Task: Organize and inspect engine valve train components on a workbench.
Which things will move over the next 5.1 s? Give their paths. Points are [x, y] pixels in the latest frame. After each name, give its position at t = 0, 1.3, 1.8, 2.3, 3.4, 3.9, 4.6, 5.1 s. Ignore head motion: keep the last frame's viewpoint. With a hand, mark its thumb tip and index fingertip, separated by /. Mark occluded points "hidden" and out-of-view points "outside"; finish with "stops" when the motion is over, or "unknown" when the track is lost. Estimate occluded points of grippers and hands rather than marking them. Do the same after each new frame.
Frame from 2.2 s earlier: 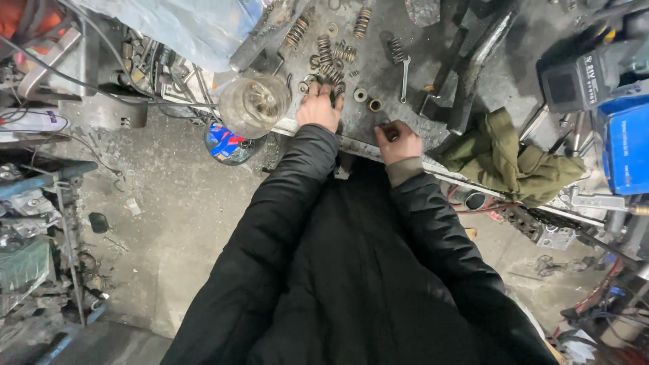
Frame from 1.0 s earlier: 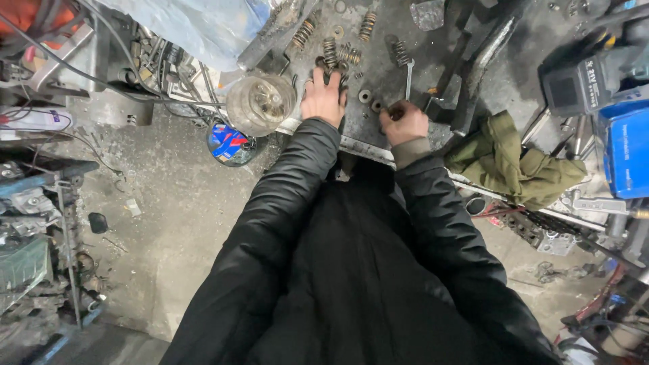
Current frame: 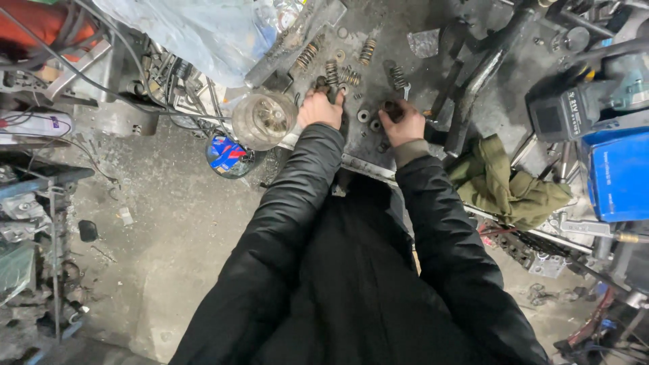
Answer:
valve spring: [398, 76] [387, 83] [381, 85] stops
valve spring: [349, 77] [349, 77] [349, 77] [362, 89] [402, 67] hidden hidden [397, 73]
left hand: [344, 92]/[326, 91] [349, 95]/[344, 90] [352, 88]/[346, 66] [357, 97]/[361, 80] [355, 89]/[360, 49] [323, 101]/[322, 78] [318, 81]/[318, 59] [355, 107]/[372, 73]
right hand: [381, 109]/[392, 102] [378, 93]/[390, 78] [377, 95]/[390, 80] [372, 99]/[392, 80] [383, 60]/[395, 45] [376, 51]/[402, 29] [357, 59]/[367, 43] [360, 110]/[369, 99]

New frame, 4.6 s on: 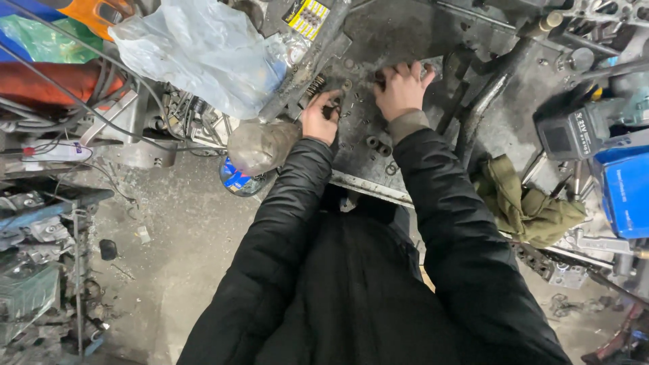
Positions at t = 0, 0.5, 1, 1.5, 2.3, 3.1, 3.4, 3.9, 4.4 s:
left hand: [336, 109]/[337, 90] [371, 138]/[389, 108] [356, 132]/[359, 116] [343, 130]/[345, 113] [345, 121]/[342, 110] [365, 112]/[360, 100] [372, 118]/[374, 92] [350, 93]/[349, 75] [359, 92]/[349, 74]
right hand: [374, 89]/[384, 74] [377, 140]/[385, 129] [397, 169]/[401, 165] [401, 154]/[390, 141] [396, 188]/[402, 182] [385, 127]/[391, 114] [382, 117]/[388, 112] [399, 98]/[403, 94] [399, 96]/[412, 89]

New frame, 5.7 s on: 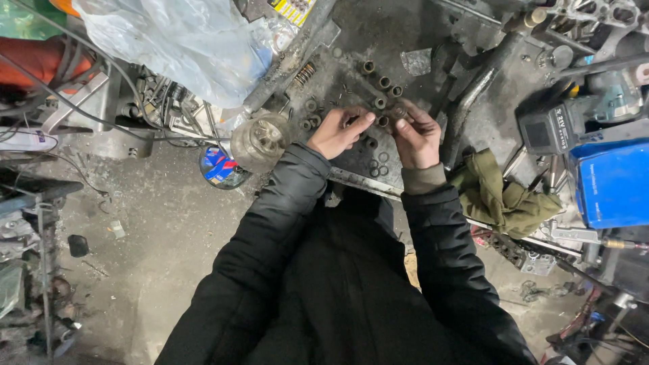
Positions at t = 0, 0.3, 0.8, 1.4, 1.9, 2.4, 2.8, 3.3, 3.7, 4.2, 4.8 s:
left hand: [373, 118]/[367, 129] [367, 125]/[363, 128] [361, 127]/[361, 128] [380, 122]/[370, 111] [375, 156]/[380, 146] [337, 148]/[326, 135] [314, 142]/[312, 118] [315, 132]/[313, 116] [324, 128]/[321, 116] [323, 116]/[323, 115] [326, 123]/[315, 112]
right hand: [397, 124]/[401, 103] [409, 116]/[407, 97] [392, 99]/[407, 82] [382, 159]/[389, 155] [406, 166]/[411, 151] [381, 126]/[385, 119] [384, 133]/[387, 123] [356, 140]/[358, 132] [339, 146]/[341, 131] [375, 122]/[389, 111] [356, 76]/[368, 64]

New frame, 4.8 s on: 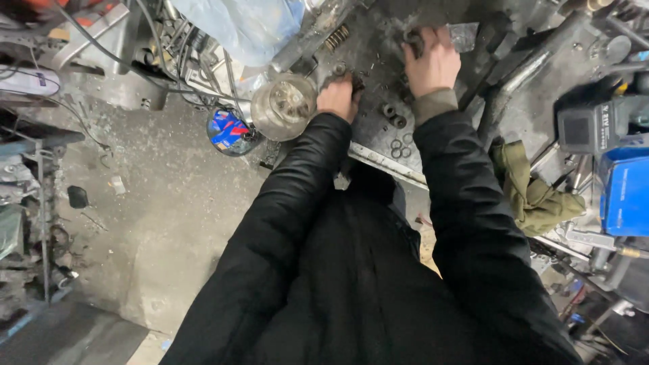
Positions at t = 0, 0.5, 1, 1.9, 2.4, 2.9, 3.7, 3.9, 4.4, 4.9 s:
valve spring: [337, 38] [337, 38] [337, 38] [337, 38] [337, 38] hidden hidden hidden [366, 25] [373, 34]
left hand: [359, 95]/[348, 82] [362, 85]/[351, 80] [349, 82]/[331, 67] [362, 70]/[356, 65] [364, 69]/[360, 65] [336, 36]/[336, 34] [355, 31]/[361, 29] [353, 25]/[366, 22] outside [379, 58]/[391, 21]
right hand: [402, 45]/[418, 33] [383, 83]/[383, 75] [437, 54]/[441, 52] [371, 82]/[376, 63] [383, 92]/[384, 80] [429, 114]/[429, 109] [419, 69]/[424, 62] [398, 41]/[409, 29] [362, 15]/[372, 5] [394, 84]/[397, 76]

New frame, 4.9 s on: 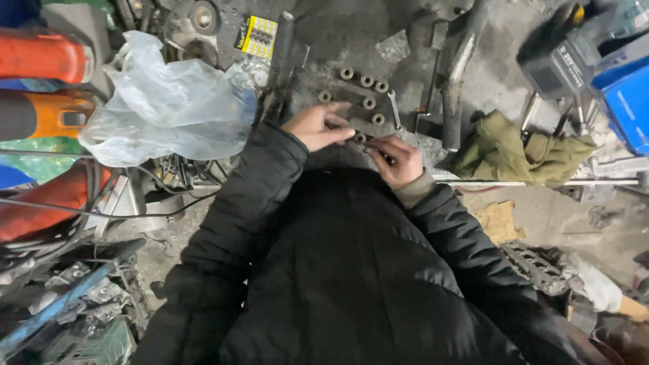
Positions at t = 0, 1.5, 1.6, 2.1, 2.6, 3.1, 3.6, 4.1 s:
clear plastic container: hidden hidden hidden [284, 199] [264, 235] [262, 307] [284, 336] [285, 315]
bent metal rod: hidden hidden hidden [319, 187] [297, 190] [251, 221] [215, 280] [284, 266]
left hand: [349, 134]/[348, 99] [391, 173]/[398, 140] [367, 165]/[368, 128] [301, 224]/[284, 186] [217, 243]/[215, 229] [226, 338]/[219, 330] outside [256, 353]/[250, 351]
right hand: [369, 151]/[369, 144] [407, 159]/[404, 156] [413, 160]/[415, 156] [345, 183]/[345, 172] [335, 191]/[321, 181] [277, 218]/[274, 206] [237, 265]/[234, 259] [329, 254]/[328, 251]

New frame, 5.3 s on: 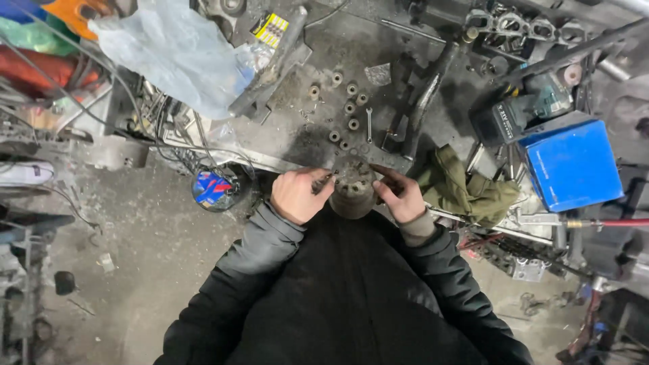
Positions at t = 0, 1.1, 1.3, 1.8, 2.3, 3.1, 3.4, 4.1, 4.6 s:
clear plastic container: [353, 188] [338, 25] stops
left hand: [333, 180]/[329, 173] [292, 70]/[294, 65] [305, 81]/[306, 66] [297, 87]/[295, 70] [278, 120]/[275, 101] [283, 117]/[284, 109] [281, 120]/[283, 109] [291, 132]/[293, 123] [302, 129]/[304, 125]
right hand: [376, 185]/[373, 168] outside/[369, 9] [363, 44]/[362, 50] [351, 150]/[363, 142] [347, 156]/[360, 153] [306, 121]/[306, 113] [300, 125]/[299, 113] [342, 158]/[350, 155] [305, 132]/[309, 120]

